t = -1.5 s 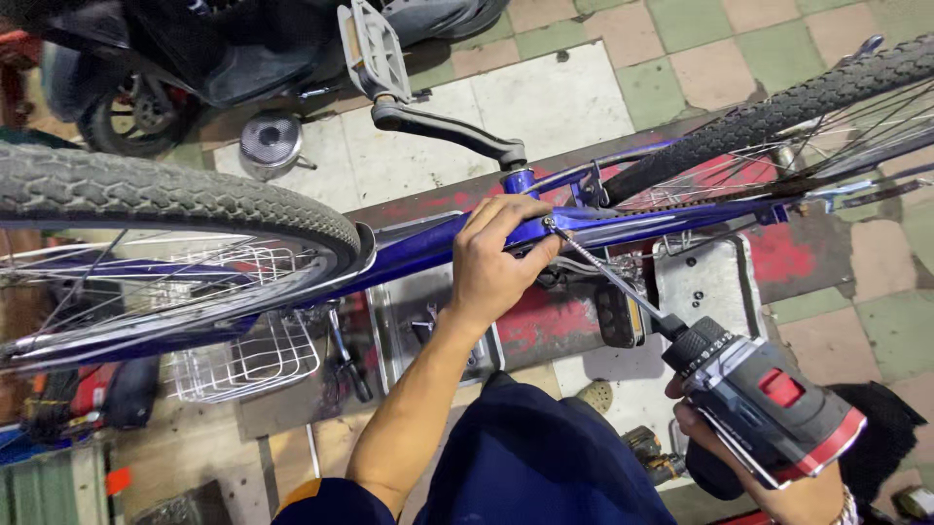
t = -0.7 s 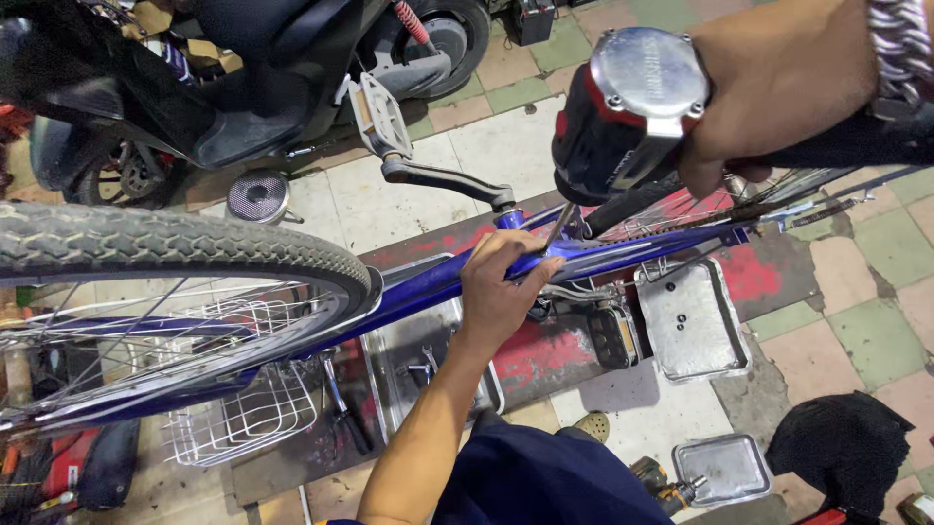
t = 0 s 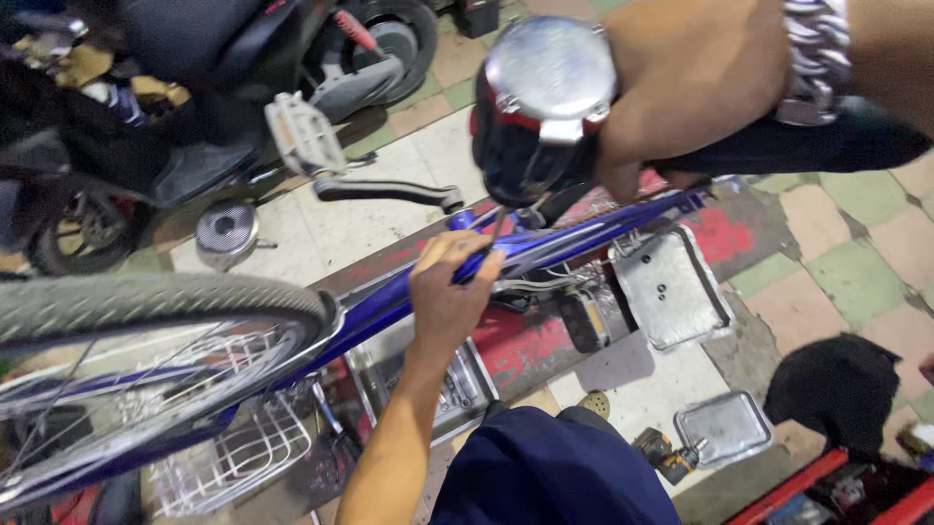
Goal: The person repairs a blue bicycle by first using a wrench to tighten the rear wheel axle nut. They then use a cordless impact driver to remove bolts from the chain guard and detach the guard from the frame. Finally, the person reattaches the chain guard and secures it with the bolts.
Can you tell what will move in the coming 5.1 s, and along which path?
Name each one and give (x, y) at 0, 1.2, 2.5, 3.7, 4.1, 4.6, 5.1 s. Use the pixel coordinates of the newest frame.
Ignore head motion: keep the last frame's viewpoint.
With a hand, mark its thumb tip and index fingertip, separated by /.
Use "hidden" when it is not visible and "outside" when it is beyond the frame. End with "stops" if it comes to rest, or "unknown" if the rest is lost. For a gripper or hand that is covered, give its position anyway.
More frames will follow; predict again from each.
red and black cordless driver: (543, 117) (686, 344) (688, 342) (667, 352) (670, 350) (675, 355) (762, 442)
left hand: (496, 254)/(486, 240) (626, 253)/(626, 257) (612, 237)/(609, 234) (609, 241)/(611, 248) (609, 244)/(610, 247) (607, 242)/(607, 246) (651, 293)/(657, 299)
right hand: (591, 110)/(554, 57) (658, 354)/(657, 323) (667, 355)/(650, 326) (641, 363)/(630, 333) (646, 362)/(634, 336) (653, 369)/(634, 338) (741, 451)/(719, 432)

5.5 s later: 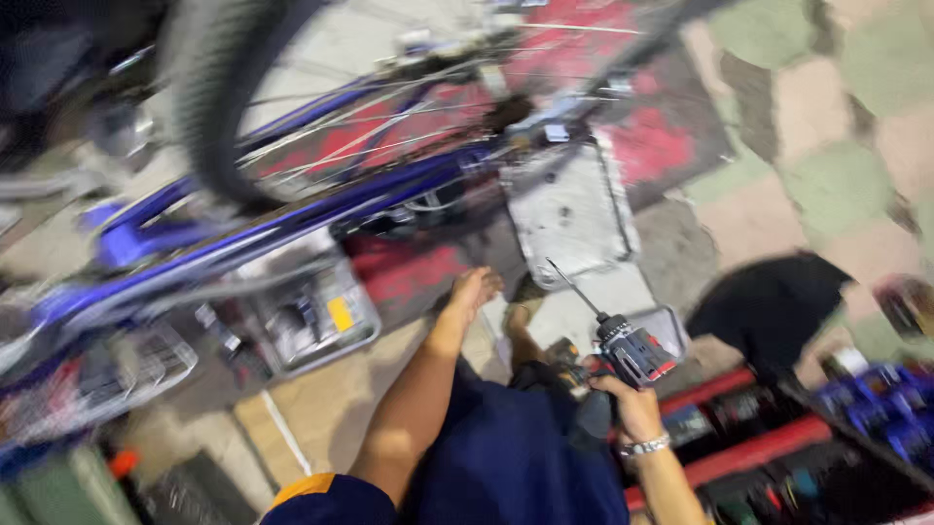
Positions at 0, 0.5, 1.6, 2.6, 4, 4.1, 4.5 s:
red and black cordless driver: (628, 357) (481, 321) (314, 304) (306, 300) (300, 297) (302, 290) (304, 285)
left hand: (489, 254)/(499, 257) (238, 262)/(245, 246) (271, 228)/(271, 216) (282, 253)/(290, 242) (262, 251)/(264, 235) stops
right hand: (597, 382)/(595, 363) (498, 350)/(504, 348) (330, 321)/(326, 294) (283, 310)/(310, 291) (281, 294)/(307, 262) (286, 292)/(314, 262) (291, 294)/(317, 265)

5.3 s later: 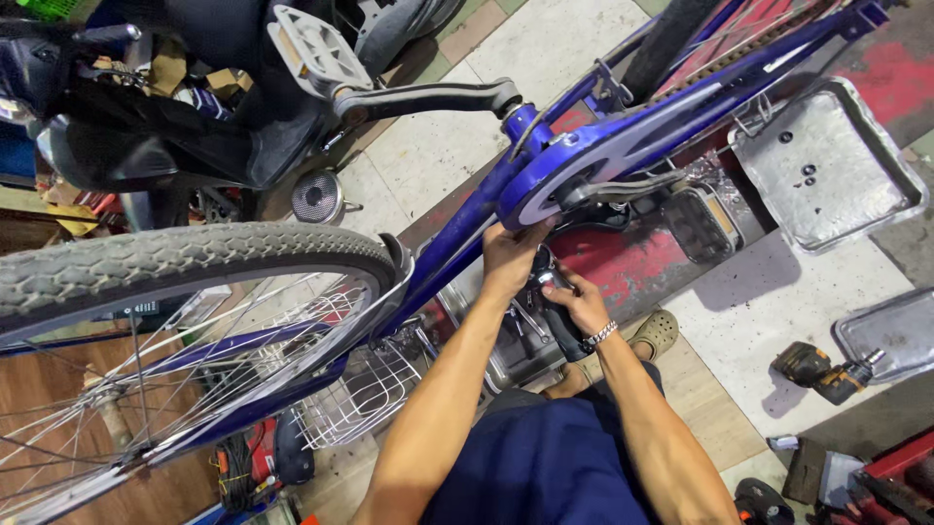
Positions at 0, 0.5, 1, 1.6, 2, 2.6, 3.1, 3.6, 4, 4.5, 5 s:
red and black cordless driver: (550, 284) (550, 288) (558, 288) (694, 358) (802, 370) (752, 335) (583, 340) (520, 320) (569, 323) stops
blue chain guard: (606, 156) (606, 156) (606, 156) (606, 156) (606, 156) (606, 156) (606, 156) (606, 156) (606, 156) (576, 171) (602, 173)
bicycle crank with pedals: (700, 226) (700, 226) (700, 226) (700, 226) (700, 226) (700, 226) (700, 226) (700, 226) (693, 211) (679, 225) (675, 229)
left hand: (550, 223)/(547, 209) (550, 222)/(546, 210) (546, 223)/(544, 217) (595, 275)/(607, 290) (816, 224)/(806, 234) (752, 316)/(752, 340) (604, 328)/(605, 338) (550, 317)/(514, 336) (541, 275)/(511, 264) (557, 245)/(532, 239) (574, 256)/(553, 251)
right hand: (542, 286)/(550, 258) (543, 294)/(547, 267) (560, 298)/(564, 270) (679, 361)/(699, 341) (787, 376)/(804, 368) (738, 357)/(730, 338) (701, 336)/(688, 319) (711, 219)/(720, 171) (670, 207)/(671, 151) (676, 227)/(665, 198) (672, 231)/(656, 203)

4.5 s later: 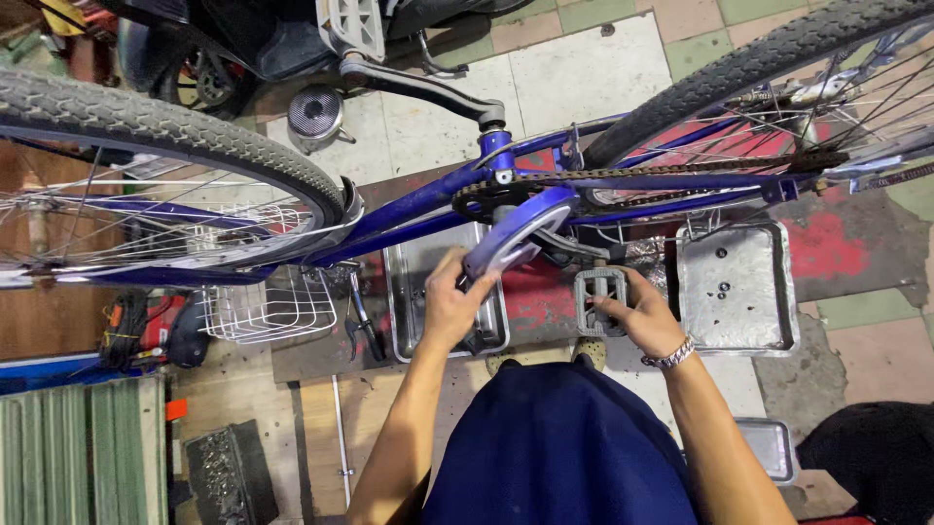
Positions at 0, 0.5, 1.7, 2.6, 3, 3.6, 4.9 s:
blue chain guard: (518, 233) (530, 244) (575, 290) (565, 281) (566, 271) (575, 253) (612, 239)
bicycle crank with pedals: (600, 299) (593, 301) (577, 306) (579, 326) (582, 314) (589, 294) hidden
left hand: (495, 273)/(479, 259) (504, 288)/(491, 276) (562, 296)/(555, 283) (574, 329)/(578, 313) (547, 313)/(560, 289) (543, 290)/(542, 270) (519, 246)/(476, 154)
right hand: (596, 300)/(600, 272) (590, 302)/(590, 273) (580, 328)/(584, 304) (572, 333)/(569, 317) (573, 323)/(576, 307) (579, 313)/(583, 296) (539, 239)/(550, 238)

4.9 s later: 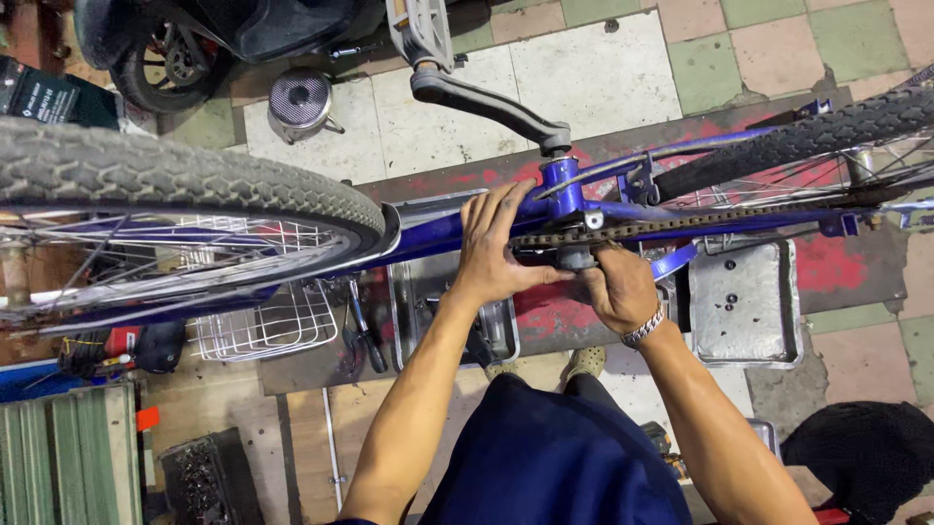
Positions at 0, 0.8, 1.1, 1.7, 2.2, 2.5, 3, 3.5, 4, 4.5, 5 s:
blue chain guard: (671, 262) (671, 262) (671, 262) (671, 262) (671, 262) (671, 262) (671, 262) (671, 262) (647, 283) (654, 296) (654, 296)
bicycle crank with pedals: hidden hidden hidden hidden hidden hidden (663, 351) (657, 328) (647, 321) (656, 335) (656, 335)
left hand: (570, 279)/(530, 180) (564, 290)/(522, 195) (561, 292)/(526, 208) (568, 293)/(529, 209) (565, 286)/(529, 211) (569, 297)/(529, 215) (577, 314)/(533, 223) (575, 333)/(539, 290) (595, 303)/(575, 289) (567, 322)/(542, 303) (505, 327)/(500, 323)
right hand: (583, 267)/(593, 265) (589, 311)/(591, 297) (588, 327)/(586, 307) (601, 333)/(602, 309) (608, 344)/(613, 322) (597, 343)/(602, 322) (661, 353)/(707, 317) (630, 333)/(665, 281) (617, 329)/(626, 307) (595, 385)/(600, 359) (567, 466)/(577, 449)

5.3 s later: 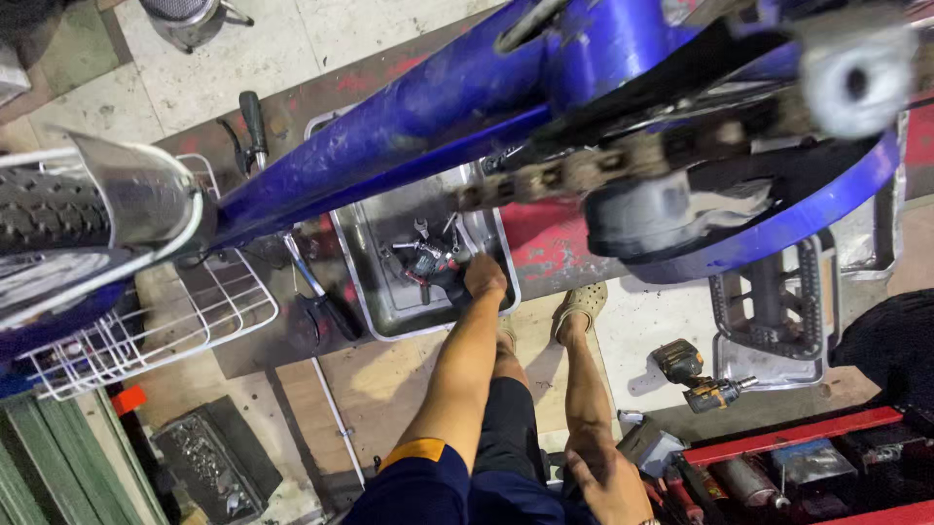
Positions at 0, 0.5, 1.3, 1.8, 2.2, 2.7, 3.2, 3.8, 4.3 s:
blue chain guard: (773, 226) (773, 226) (773, 226) (773, 226) (773, 226) (773, 226) (773, 226) (817, 163) (685, 161)
metal wrench: hidden hidden hidden (455, 216) (458, 215) hidden hidden (840, 118) (800, 134)
left hand: (495, 254)/(491, 253) (429, 225)/(419, 226) (446, 217)/(422, 218) (459, 205)/(426, 203) (458, 203)/(432, 209) (448, 223)/(446, 218) (658, 310)/(597, 251) (674, 229)/(655, 175) (590, 216)/(559, 187)
right hand: (573, 456)/(586, 428) (552, 456)/(560, 428) (542, 436)/(551, 405) (530, 439)/(540, 412) (525, 434)/(535, 406) (538, 419)/(550, 386) (672, 383)/(658, 375) (764, 172)/(777, 109) (748, 164)/(773, 97)

